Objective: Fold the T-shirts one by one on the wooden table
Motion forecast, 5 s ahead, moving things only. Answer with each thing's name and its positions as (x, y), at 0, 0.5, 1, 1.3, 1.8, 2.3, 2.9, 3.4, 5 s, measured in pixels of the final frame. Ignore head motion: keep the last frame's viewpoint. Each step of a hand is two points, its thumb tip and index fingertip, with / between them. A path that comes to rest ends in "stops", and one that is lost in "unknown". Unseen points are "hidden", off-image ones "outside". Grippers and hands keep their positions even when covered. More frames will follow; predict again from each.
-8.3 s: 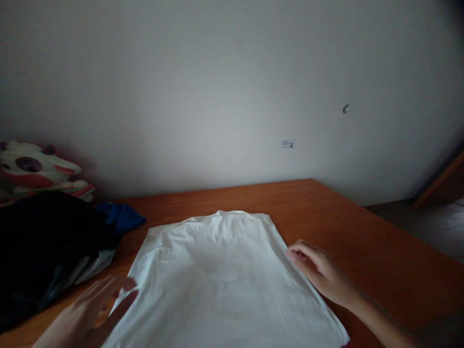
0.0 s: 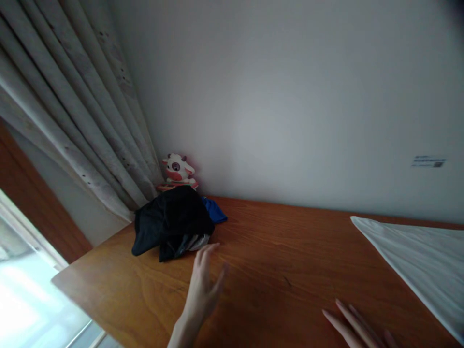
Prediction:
black T-shirt with red logo and white trim: (170, 215) (170, 212) (232, 212) (319, 288) (318, 294) (314, 289) (333, 302) hidden (309, 272)
left hand: (222, 262)/(218, 247) (182, 211)/(176, 213) (271, 271)/(270, 260) (299, 311)/(299, 302) (292, 263)/(286, 252) (333, 330)/(345, 318) (303, 292)/(295, 282) unknown

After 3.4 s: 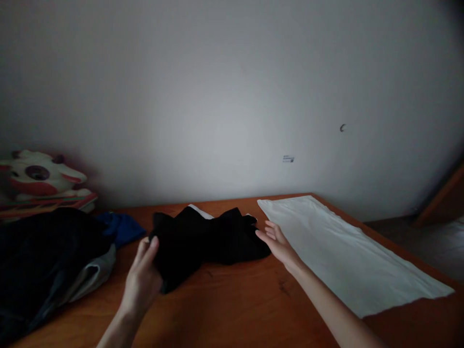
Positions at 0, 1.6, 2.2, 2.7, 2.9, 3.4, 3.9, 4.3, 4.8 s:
black T-shirt with red logo and white trim: hidden (221, 263) (222, 242) (218, 247) (207, 258) (215, 279) (213, 261) stops
right hand: (257, 228)/(261, 223) (260, 256)/(258, 247) (275, 217)/(269, 214) (262, 247)/(260, 224) (252, 264)/(246, 245) (255, 245)/(250, 244) (249, 219)/(254, 215) (231, 254)/(238, 243) (265, 230)/(262, 229)

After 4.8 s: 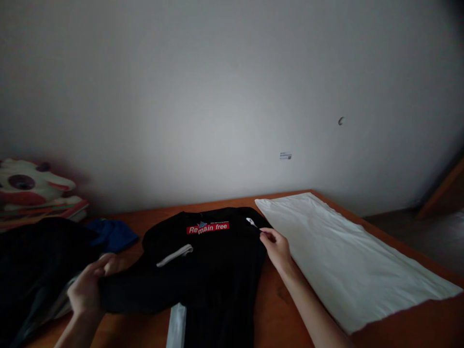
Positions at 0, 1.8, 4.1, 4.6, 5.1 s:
black T-shirt with red logo and white trim: (207, 269) (203, 287) (199, 309) (204, 293) (204, 293)
left hand: (109, 260)/(109, 264) (143, 255)/(143, 258) (130, 270)/(120, 275) (149, 244)/(145, 234) (174, 275)/(166, 255)
right hand: (261, 233)/(258, 231) (258, 242)/(263, 224) (257, 236)/(266, 249) (250, 237)/(250, 219) (237, 258)/(242, 239)

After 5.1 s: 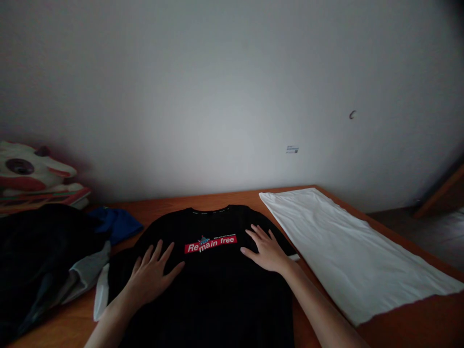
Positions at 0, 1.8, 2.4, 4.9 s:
black T-shirt with red logo and white trim: (212, 280) (206, 264) (206, 268) (216, 280)
left hand: (180, 264)/(170, 244) outside/(207, 314) (177, 325)/(188, 306) unknown
right hand: (242, 250)/(246, 232) (225, 321)/(225, 320) (264, 293)/(256, 288) (262, 296)/(262, 298)

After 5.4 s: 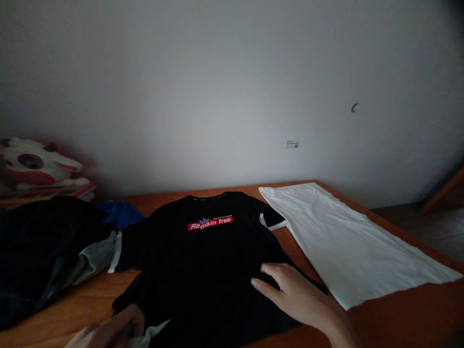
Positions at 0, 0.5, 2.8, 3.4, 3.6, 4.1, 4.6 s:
black T-shirt with red logo and white trim: (214, 266) (217, 263) hidden (217, 260) (216, 261) (216, 264) (219, 258)
right hand: (255, 280)/(258, 283) (255, 276)/(256, 279) (199, 272)/(200, 274) (200, 269)/(201, 271) (203, 261)/(201, 262) (203, 262)/(203, 265) (204, 263)/(202, 267)

